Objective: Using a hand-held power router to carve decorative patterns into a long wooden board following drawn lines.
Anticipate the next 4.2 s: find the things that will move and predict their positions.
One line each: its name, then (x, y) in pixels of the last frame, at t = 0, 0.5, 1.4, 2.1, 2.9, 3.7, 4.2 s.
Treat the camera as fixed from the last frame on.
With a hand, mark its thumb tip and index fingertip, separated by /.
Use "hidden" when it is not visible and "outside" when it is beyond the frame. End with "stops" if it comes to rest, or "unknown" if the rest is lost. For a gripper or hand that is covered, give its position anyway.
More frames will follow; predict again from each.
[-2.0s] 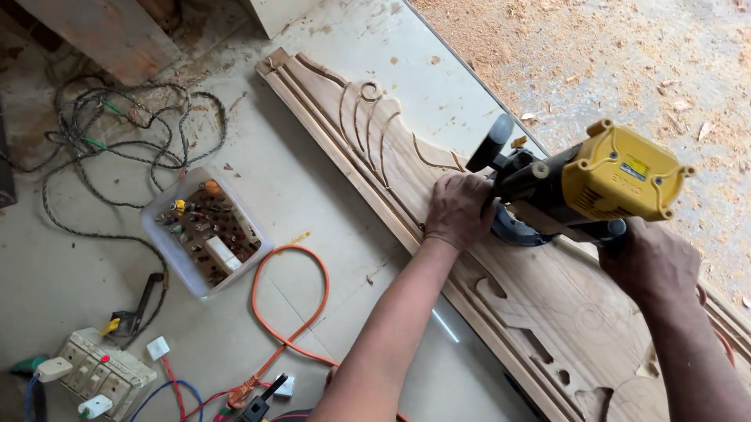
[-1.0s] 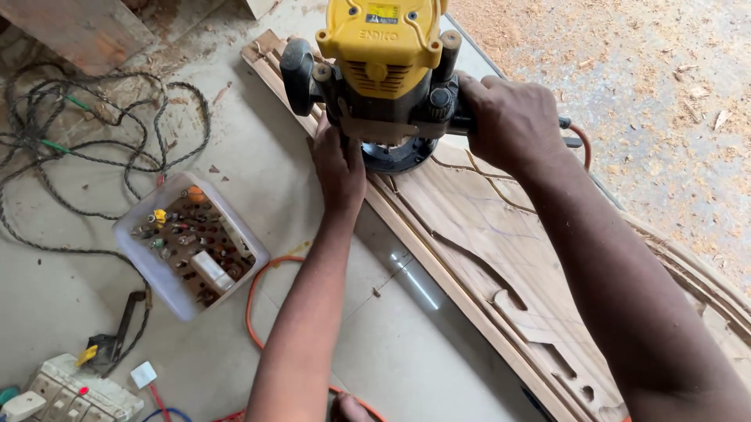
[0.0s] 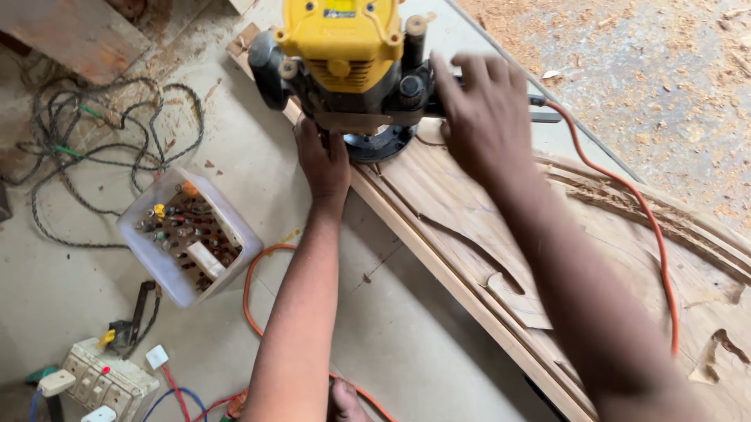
left hand: (335, 128)/(321, 116) (340, 135)/(326, 119) (341, 135)/(325, 123) (345, 135)/(322, 118) (345, 136)/(325, 122) (348, 138)/(329, 125) (350, 142)/(342, 129)
right hand: (458, 88)/(441, 60) (406, 134)/(417, 130) (411, 132)/(416, 127) (411, 134)/(417, 127) (412, 135)/(417, 125) (420, 135)/(423, 124) (424, 135)/(427, 125)

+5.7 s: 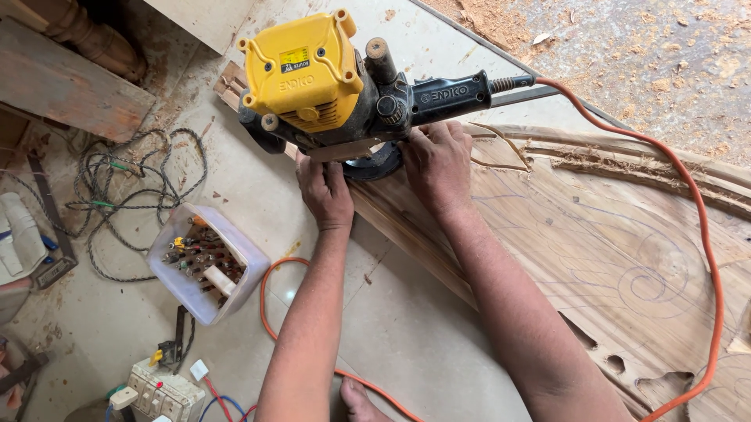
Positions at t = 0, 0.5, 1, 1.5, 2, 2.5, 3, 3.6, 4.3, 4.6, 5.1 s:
yellow and black power router: (329, 103) (332, 102) (336, 100) (336, 99) (338, 98) (339, 100) (340, 99) (342, 100) (344, 100) (347, 100) (352, 101)
left hand: (336, 158)/(327, 143) (338, 156)/(332, 142) (342, 154)/(336, 141) (343, 151)/(334, 138) (343, 149)/(334, 135) (345, 149)/(335, 136) (345, 148)/(336, 136) (346, 148)/(337, 139) (348, 149)/(341, 140) (348, 149)/(342, 142) (353, 148)/(345, 150)
right hand: (402, 143)/(403, 134) (404, 144)/(408, 136) (408, 144)/(411, 138) (410, 144)/(413, 135) (411, 145)/(415, 139) (411, 147)/(415, 139) (411, 147)/(415, 142) (411, 149)/(415, 146) (415, 150)/(417, 146) (416, 150)/(419, 146) (421, 152)/(423, 143)

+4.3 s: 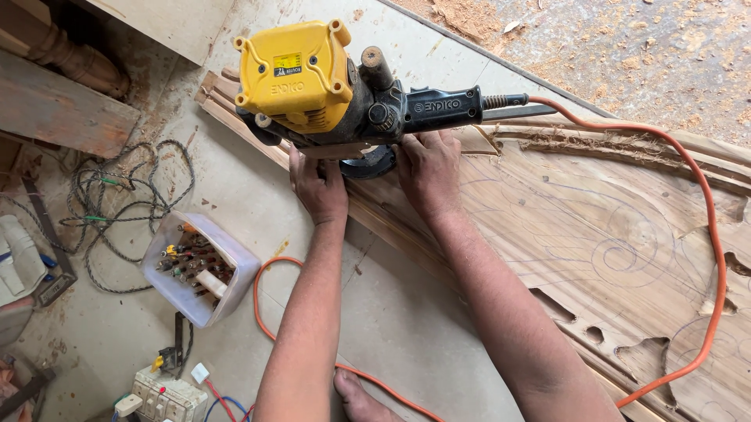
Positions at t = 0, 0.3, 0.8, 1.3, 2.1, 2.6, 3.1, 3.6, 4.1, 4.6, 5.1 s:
yellow and black power router: (324, 104) (326, 104) (332, 104) (334, 105) (334, 107) (336, 107) (335, 109) (335, 109) (335, 111) (337, 114) (340, 115)
right hand: (395, 146)/(398, 142) (397, 147)/(399, 142) (402, 148)/(403, 139) (405, 148)/(409, 145) (410, 150)/(409, 141) (410, 149)/(411, 143) stops

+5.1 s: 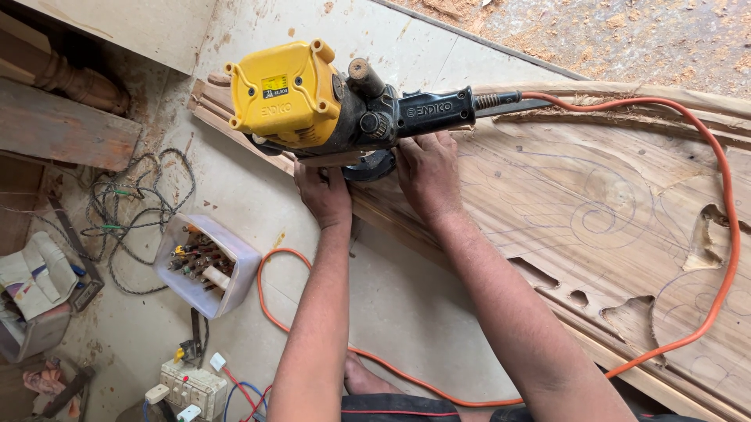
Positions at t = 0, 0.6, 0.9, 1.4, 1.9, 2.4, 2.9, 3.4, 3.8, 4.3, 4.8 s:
left hand: (332, 159)/(319, 150) (332, 160)/(323, 155) (334, 159)/(323, 154) (335, 160)/(327, 162) (336, 161)/(328, 163) (338, 161)/(330, 162) (338, 163)/(329, 160) stops
right hand: (395, 147)/(392, 138) (397, 147)/(394, 136) (398, 147)/(395, 138) (399, 147)/(395, 137) (400, 147)/(397, 136) (400, 147)/(397, 135) (400, 148)/(400, 137) (392, 154)/(396, 145) (396, 153)/(401, 148) (399, 152)/(403, 148) (402, 151)/(406, 145)

